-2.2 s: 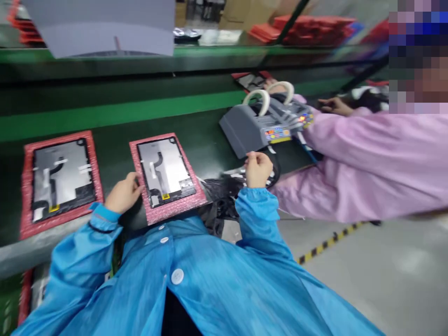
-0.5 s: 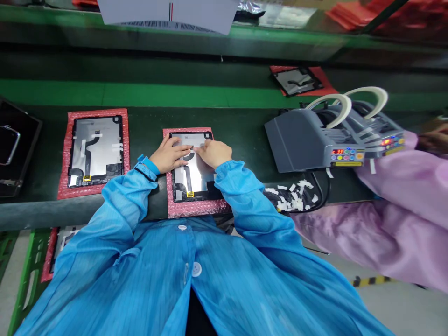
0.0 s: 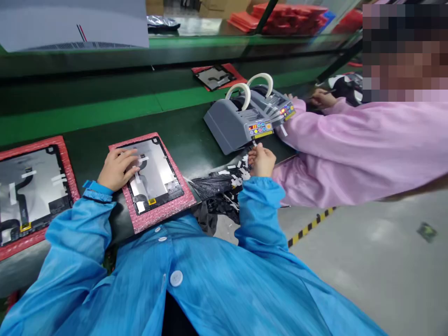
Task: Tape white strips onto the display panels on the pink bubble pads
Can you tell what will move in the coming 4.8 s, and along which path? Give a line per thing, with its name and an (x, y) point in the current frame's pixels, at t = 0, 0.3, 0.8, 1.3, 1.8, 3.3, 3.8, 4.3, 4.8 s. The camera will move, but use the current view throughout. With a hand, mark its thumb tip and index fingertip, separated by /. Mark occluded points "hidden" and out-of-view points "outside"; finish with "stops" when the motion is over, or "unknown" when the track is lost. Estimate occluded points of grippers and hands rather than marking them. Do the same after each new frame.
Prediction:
white tape strip: (254, 144) (269, 144) (278, 138) (196, 148) (177, 147) (166, 163) (166, 162) (165, 165) (52, 173)
white tape strip: hidden (250, 150) (255, 143) (187, 166) (171, 165) (166, 169) stops
left hand: (137, 167)/(140, 161) (134, 164)/(136, 160) (141, 159)/(142, 157) (187, 164)/(182, 165) (167, 164)/(165, 168) (164, 161)/(161, 165) (162, 160)/(161, 166) (162, 163)/(160, 167) (163, 164)/(160, 165)
right hand: (259, 142)/(254, 152) (269, 144)/(265, 151) (258, 141)/(271, 145) (188, 166)/(200, 152) (172, 164)/(183, 152) (172, 165)/(172, 164) (171, 160)/(172, 163) (171, 163)/(171, 166) (175, 164)/(171, 166)

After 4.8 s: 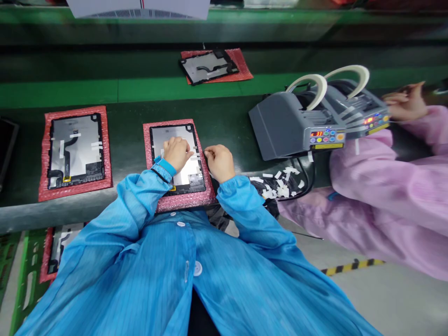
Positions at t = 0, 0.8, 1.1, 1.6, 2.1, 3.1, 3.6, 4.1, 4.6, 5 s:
display panel with black frame: (177, 160) (157, 154) (69, 134) (78, 144) (94, 149) (76, 145) stops
pink bubble pad: (178, 166) (158, 165) (73, 143) (81, 153) (97, 156) (75, 152) stops
display panel with black frame: (209, 66) (209, 66) (209, 66) (180, 59) (163, 55) (180, 155) stops
pink bubble pad: (217, 66) (217, 66) (217, 66) (189, 63) (172, 60) (177, 165) stops
white tape strip: hidden hidden hidden hidden hidden (323, 159) (319, 156) (179, 136) (176, 138) (175, 137)
left hand: (192, 152)/(189, 152) (126, 151)/(129, 152) (41, 137)/(39, 130) (62, 147)/(58, 140) (112, 115)/(99, 112) (157, 142)/(148, 119) (163, 138)/(168, 139) (169, 150)/(177, 146) (169, 150)/(177, 142) (169, 148)/(176, 140)
right hand: (204, 154)/(199, 156) (172, 143)/(174, 136) (100, 129)/(99, 115) unknown

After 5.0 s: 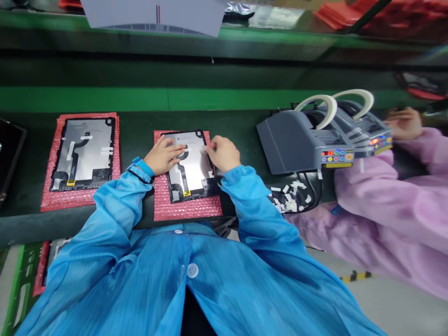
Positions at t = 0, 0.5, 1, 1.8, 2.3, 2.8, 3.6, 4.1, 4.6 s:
white tape strip: (320, 174) (335, 172) (362, 179) (264, 154) (238, 150) (224, 148) (219, 153) (210, 157) (208, 158)
white tape strip: hidden hidden (332, 172) (234, 173) (218, 165) (210, 163) stops
left hand: (179, 160)/(185, 151) (180, 157)/(185, 148) (180, 157)/(184, 149) (231, 169)/(222, 170) (212, 163)/(206, 169) (205, 162)/(202, 167) (202, 152)/(199, 154) (204, 155)/(201, 160) (202, 156)/(199, 161)
right hand: (205, 149)/(209, 152) (329, 169)/(323, 180) (344, 174)/(339, 184) (237, 172)/(255, 160) (222, 166)/(236, 156) (213, 162)/(225, 153) (215, 162)/(223, 156) (213, 157)/(217, 159) (212, 156)/(210, 160)

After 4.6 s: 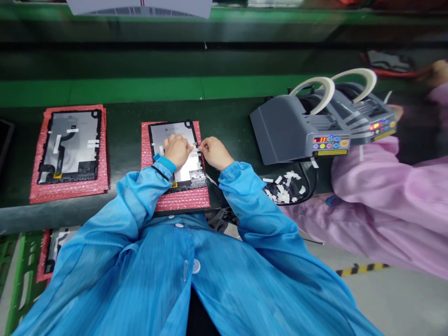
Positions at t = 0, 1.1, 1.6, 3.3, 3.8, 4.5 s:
display panel with black frame: (177, 157) (176, 158) (175, 158) (75, 150) (66, 150) (64, 146)
pink bubble pad: (174, 166) (173, 170) (170, 174) (40, 161) (31, 158) (13, 191)
white tape strip: (197, 149) (73, 141) stops
left hand: (190, 147)/(188, 152) (155, 156)/(150, 156) (151, 155)/(149, 157) (48, 153)/(48, 147) (38, 153)/(42, 144) (157, 161)/(156, 148)
right hand: (201, 147)/(199, 152) (204, 159)/(200, 158) (196, 159)/(198, 158) (95, 142)/(97, 130) (78, 152)/(90, 134) (160, 192)/(157, 192)

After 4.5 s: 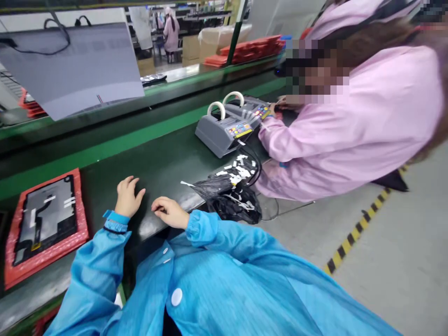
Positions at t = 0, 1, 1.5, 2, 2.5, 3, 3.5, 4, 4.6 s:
white tape strip: (241, 142) (241, 142) (241, 142) (241, 142) (241, 142) (241, 142) (240, 141) (243, 140) (175, 130)
left hand: (143, 189)/(140, 180) (152, 186)/(149, 182) (145, 187)/(148, 185) (144, 185)/(146, 184) (146, 187)/(148, 188) (146, 186)/(147, 187) (146, 187)/(147, 186) (147, 187)/(148, 188) (156, 186)/(156, 185)
right hand: (154, 213)/(151, 213) (162, 220)/(162, 216) (151, 195)/(151, 192) (152, 195)/(152, 192) (153, 200)/(152, 196) (239, 145)/(239, 152) (241, 142)/(242, 145) (244, 143)/(244, 149) (175, 146)/(176, 134)

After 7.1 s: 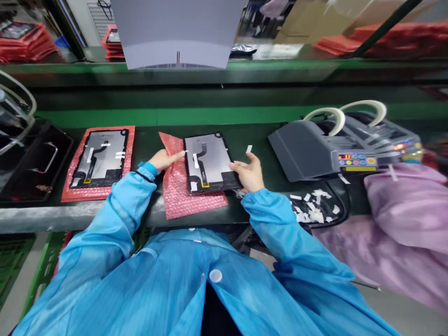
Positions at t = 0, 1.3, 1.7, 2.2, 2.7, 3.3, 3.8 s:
display panel with black frame: (211, 163) (192, 176) stops
white tape strip: (249, 149) (188, 160) (187, 160) (187, 159) hidden hidden hidden
white tape strip: (344, 179) (344, 179) (344, 179) (344, 179) (348, 177) (379, 179) (260, 150)
white tape strip: hidden hidden hidden hidden hidden (349, 175) (240, 167)
left hand: (186, 156)/(181, 152) (183, 181)/(189, 168) (184, 180)/(189, 164) (182, 179)/(187, 163) (188, 166)/(191, 156) (194, 164)/(196, 159) (221, 168)/(218, 165)
right hand: (228, 164)/(244, 153) (192, 159)/(193, 163) (191, 159)/(191, 164) (226, 157)/(229, 163) (348, 175)/(346, 183) (357, 172)/(369, 182) (241, 167)/(258, 157)

